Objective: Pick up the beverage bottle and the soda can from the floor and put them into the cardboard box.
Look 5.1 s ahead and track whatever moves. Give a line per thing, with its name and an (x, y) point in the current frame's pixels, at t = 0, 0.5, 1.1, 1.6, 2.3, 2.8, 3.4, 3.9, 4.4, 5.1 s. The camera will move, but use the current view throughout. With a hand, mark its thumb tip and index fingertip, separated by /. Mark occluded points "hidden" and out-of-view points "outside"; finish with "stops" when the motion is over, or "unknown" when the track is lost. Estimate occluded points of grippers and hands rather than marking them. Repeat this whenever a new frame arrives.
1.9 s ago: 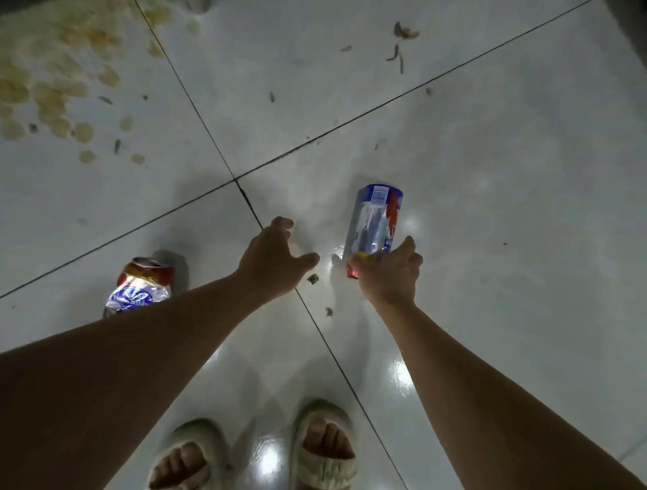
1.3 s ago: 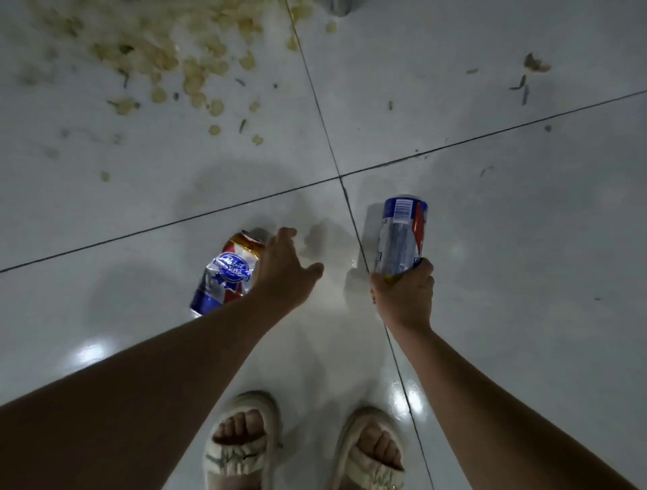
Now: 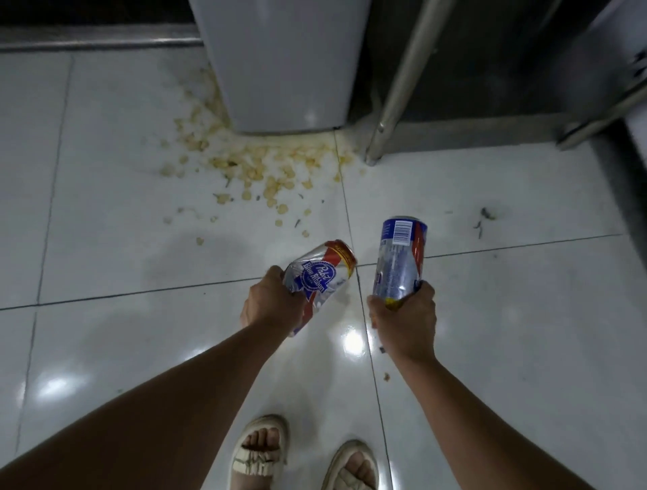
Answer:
crushed Pabst Blue Ribbon can: (313, 282) outside hidden hidden hidden hidden hidden hidden hidden hidden

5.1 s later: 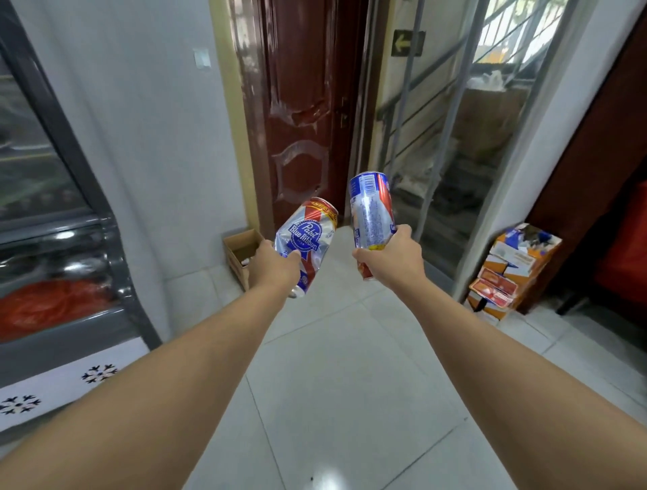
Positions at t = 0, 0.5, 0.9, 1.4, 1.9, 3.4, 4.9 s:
blue and silver can with barcode: (373, 223) (384, 170) (388, 146) (383, 127) (348, 117) (243, 148) (249, 248)
crushed Pabst Blue Ribbon can: (303, 243) (333, 188) (346, 158) (350, 138) (321, 126) (235, 157) (252, 256)
left hand: (297, 249)/(276, 242) (331, 191)/(317, 192) (344, 158)/(331, 161) (349, 138)/(339, 141) (320, 127)/(314, 128) (237, 157)/(234, 162) (253, 257)/(255, 260)
right hand: (352, 247)/(387, 232) (371, 189)/(394, 180) (377, 159)/(396, 153) (375, 137)/(388, 132) (344, 127)/(353, 122) (247, 151)/(245, 147) (256, 248)/(251, 247)

